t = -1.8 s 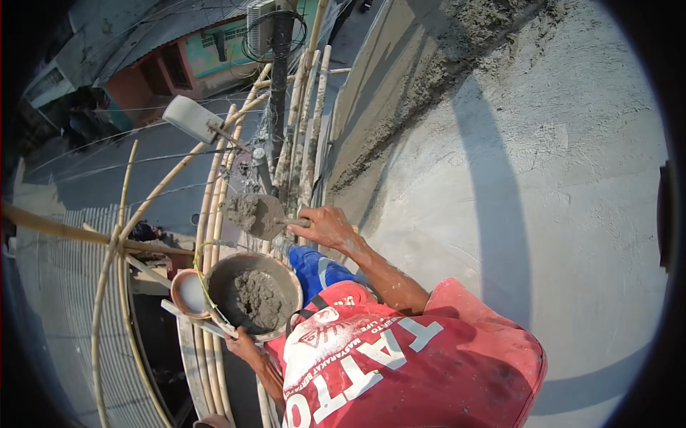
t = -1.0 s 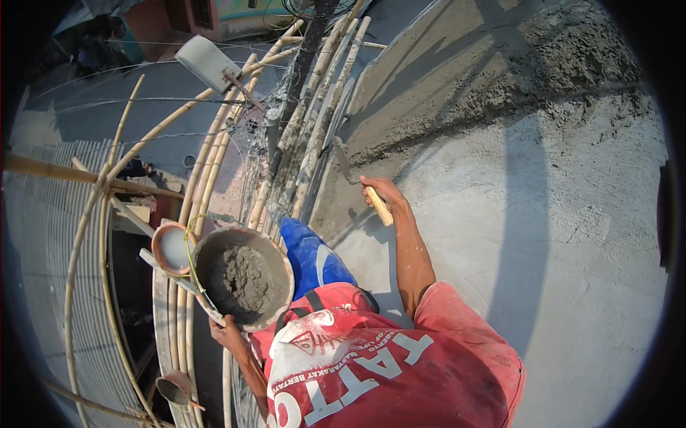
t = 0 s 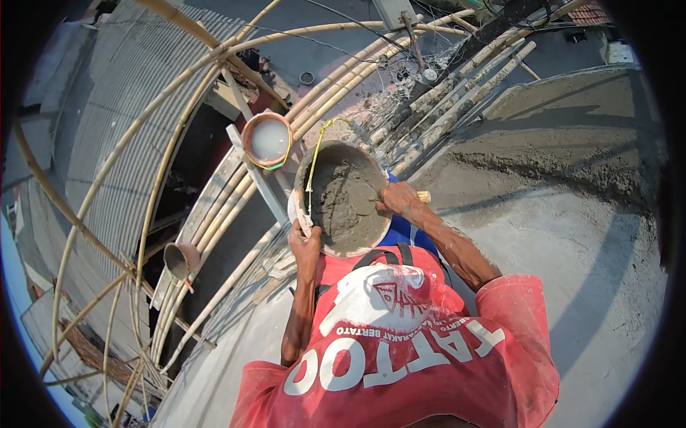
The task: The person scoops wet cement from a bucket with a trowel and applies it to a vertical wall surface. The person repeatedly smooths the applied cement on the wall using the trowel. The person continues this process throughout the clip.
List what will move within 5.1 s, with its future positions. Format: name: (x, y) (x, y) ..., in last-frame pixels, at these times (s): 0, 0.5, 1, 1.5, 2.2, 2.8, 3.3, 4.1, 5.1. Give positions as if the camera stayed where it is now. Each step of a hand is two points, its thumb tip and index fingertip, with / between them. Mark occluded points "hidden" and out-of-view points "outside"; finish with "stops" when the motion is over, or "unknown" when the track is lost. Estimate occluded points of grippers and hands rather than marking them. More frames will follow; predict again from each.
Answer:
metal trowel with wooden handle: (373, 196) (384, 204) (462, 173) (509, 160) (390, 205) (435, 180) (537, 153) (389, 208) (520, 173)
left hand: (318, 228)/(315, 222) (323, 227)/(320, 220) (310, 227)/(304, 214) (313, 228)/(308, 220) (324, 230)/(321, 223) (308, 240)/(303, 229) (315, 237)/(312, 231) (327, 233)/(324, 226) (317, 238)/(312, 231)
right hand: (381, 205)/(387, 203) (398, 211)/(410, 209) (473, 180)/(471, 194) (522, 186)/(525, 192) (402, 213)/(407, 204) (447, 194)/(451, 203) (542, 178)/(543, 192) (402, 211)/(412, 207) (521, 186)/(518, 200)

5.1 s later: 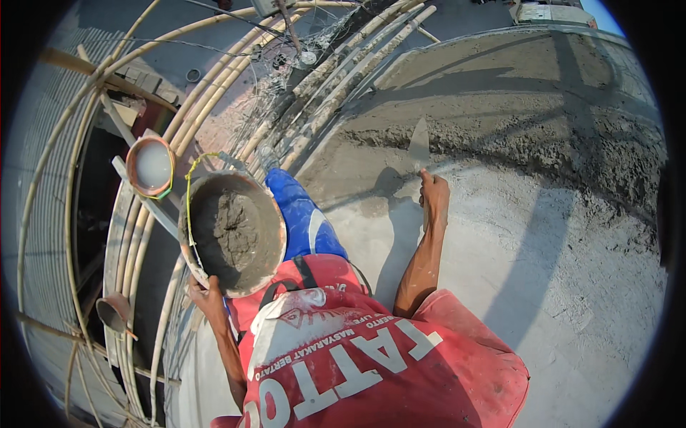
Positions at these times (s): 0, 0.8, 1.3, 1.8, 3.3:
metal trowel with wooden handle: (421, 155) (269, 221) (272, 215) (276, 204) (267, 223)
right hand: (424, 169)/(423, 184) (282, 222)/(292, 216) (287, 220)/(299, 214) (291, 217)/(300, 211) (280, 225)/(289, 219)

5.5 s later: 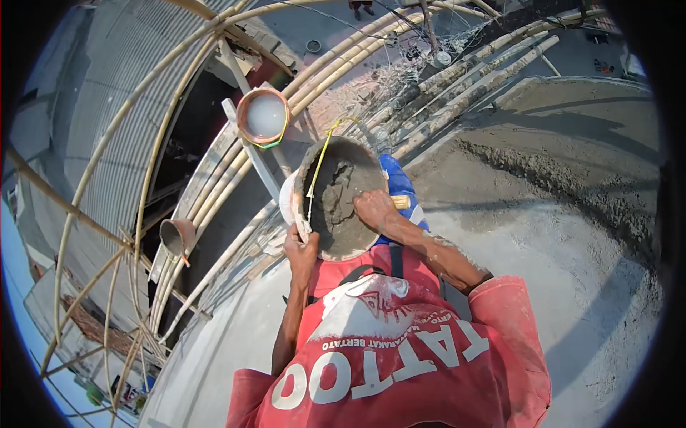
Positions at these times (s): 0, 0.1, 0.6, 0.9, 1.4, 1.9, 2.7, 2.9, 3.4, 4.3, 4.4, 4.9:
metal trowel with wooden handle: (354, 199) (348, 213) (371, 202) (425, 165) (431, 162) (481, 169) (365, 199) (366, 201) (386, 175) (455, 168) (475, 166) (412, 179)
cement bucket with yellow handle: (340, 198) (336, 198) (340, 196) (328, 198) (323, 207) (330, 200) (336, 201) (336, 199) (333, 200) (346, 208) (347, 208) (350, 194)
left hand: (315, 233)/(311, 225) (312, 235)/(308, 229) (309, 233)/(305, 228) (297, 237)/(288, 224) (292, 247)/(278, 233) (300, 241)/(290, 227) (315, 242)/(311, 235) (315, 242)/(311, 237) (306, 241)/(300, 235) (318, 237)/(304, 220) (318, 242)/(306, 225) (320, 233)/(316, 226)
right hand: (361, 205)/(365, 203) (359, 222)/(367, 216) (386, 210)/(393, 205) (431, 183)/(437, 183) (445, 171)/(447, 180) (482, 182)/(485, 189) (376, 204)/(382, 202) (380, 207)/(388, 202) (406, 188)/(416, 185) (457, 165)/(455, 175) (468, 172)/(467, 182) (431, 190)/(437, 192)

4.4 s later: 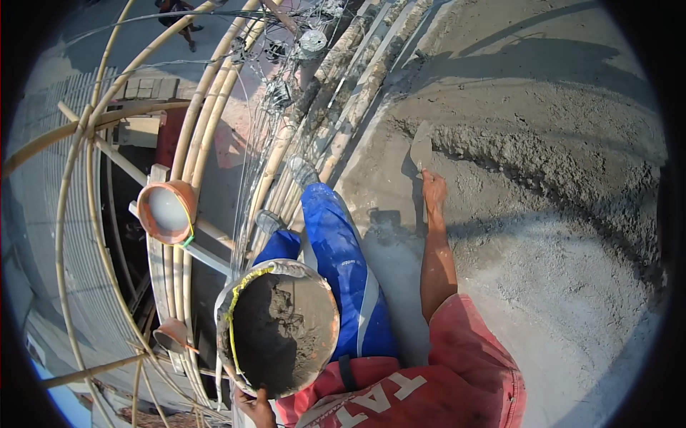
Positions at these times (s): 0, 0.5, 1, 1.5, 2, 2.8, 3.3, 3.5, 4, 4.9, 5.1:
metal trowel with wooden handle: (421, 160) (326, 299) (303, 315) (307, 317) (346, 216) (388, 160) (382, 180) (385, 167) (394, 172) (440, 223) (456, 222)
cement bucket with yellow handle: (279, 328) (270, 326) (267, 341) (264, 340) (263, 328) (287, 299) (283, 312) (274, 316) (277, 303) (262, 315) (265, 325)
left hand: (266, 387)/(247, 376) (265, 371)/(257, 367) (272, 377)/(265, 373) (268, 375)/(263, 373) (257, 375)/(246, 369) (267, 355)/(253, 344) (248, 374)/(239, 364) (253, 368)/(243, 362) (261, 358)/(244, 353) (249, 362)/(240, 354) (244, 366)/(235, 360)
right hand: (415, 173)/(419, 185) (357, 308)/(369, 298) (317, 317)/(327, 308) (327, 319)/(337, 305) (367, 239)/(378, 234) (391, 154)/(392, 164) (380, 174)/(381, 179) (388, 158)/(387, 163) (397, 165)/(393, 171) (444, 219)/(436, 222) (446, 242)/(440, 241)

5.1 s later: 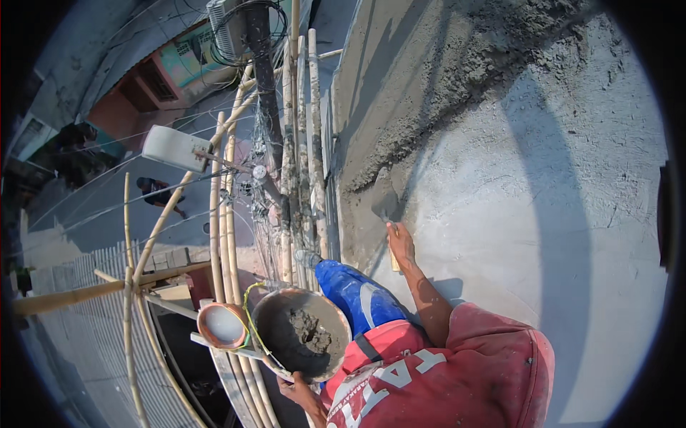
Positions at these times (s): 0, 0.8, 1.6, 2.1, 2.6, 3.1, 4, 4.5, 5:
metal trowel with wooden handle: (386, 210) (394, 183) (309, 316) (306, 302) (358, 217) (419, 168) (316, 335) (307, 311) (401, 167)
cement bucket with yellow handle: (301, 335) (298, 339) (295, 340) (288, 331) (296, 336) (297, 339) (295, 353) (296, 348) (300, 343)
left hand: (298, 375)/(290, 372) (297, 372)/(290, 371) (312, 373)/(304, 371) (300, 368)/(289, 365) (299, 371)/(289, 368) (302, 375)/(292, 371) (309, 381)/(301, 377) stops
right hand: (387, 224)/(390, 229) (410, 205)/(417, 204) (320, 318)/(319, 307) (319, 297)/(320, 281) (374, 230)/(384, 217) (424, 165)/(432, 179) (325, 333)/(324, 325) (329, 309)/(332, 294) (403, 162)/(410, 173)

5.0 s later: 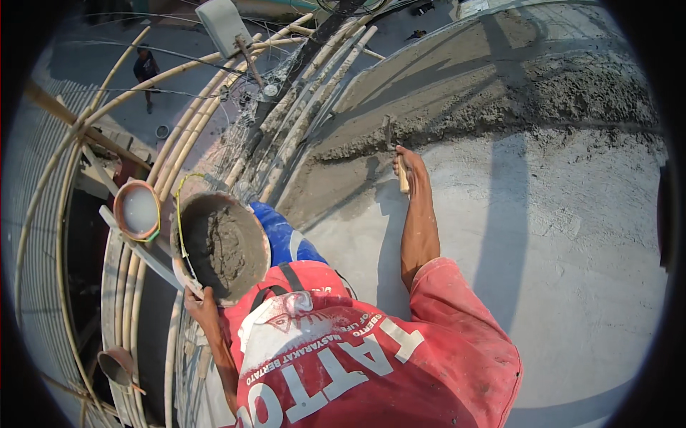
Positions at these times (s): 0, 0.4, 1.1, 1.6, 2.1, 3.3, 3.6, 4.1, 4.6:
metal trowel with wooden handle: (392, 148) (331, 149) (233, 259) (256, 206) (449, 142) (240, 253) (257, 201) (410, 150) (355, 143)
left hand: (208, 289)/(200, 283) (213, 284)/(206, 277) (214, 290)/(207, 282) (200, 290)/(190, 280) (205, 282)/(194, 271) (212, 287)/(206, 278) (202, 290)/(192, 279) (202, 281)/(192, 270) (200, 285)/(190, 275)
right hand: (397, 145)/(396, 157) (351, 173)/(358, 169) (248, 258)/(253, 247) (280, 218)/(289, 208) (450, 146)/(446, 160) (259, 250)/(265, 242) (280, 211)/(290, 202) (436, 158)/(434, 174) (376, 170)/(385, 172)

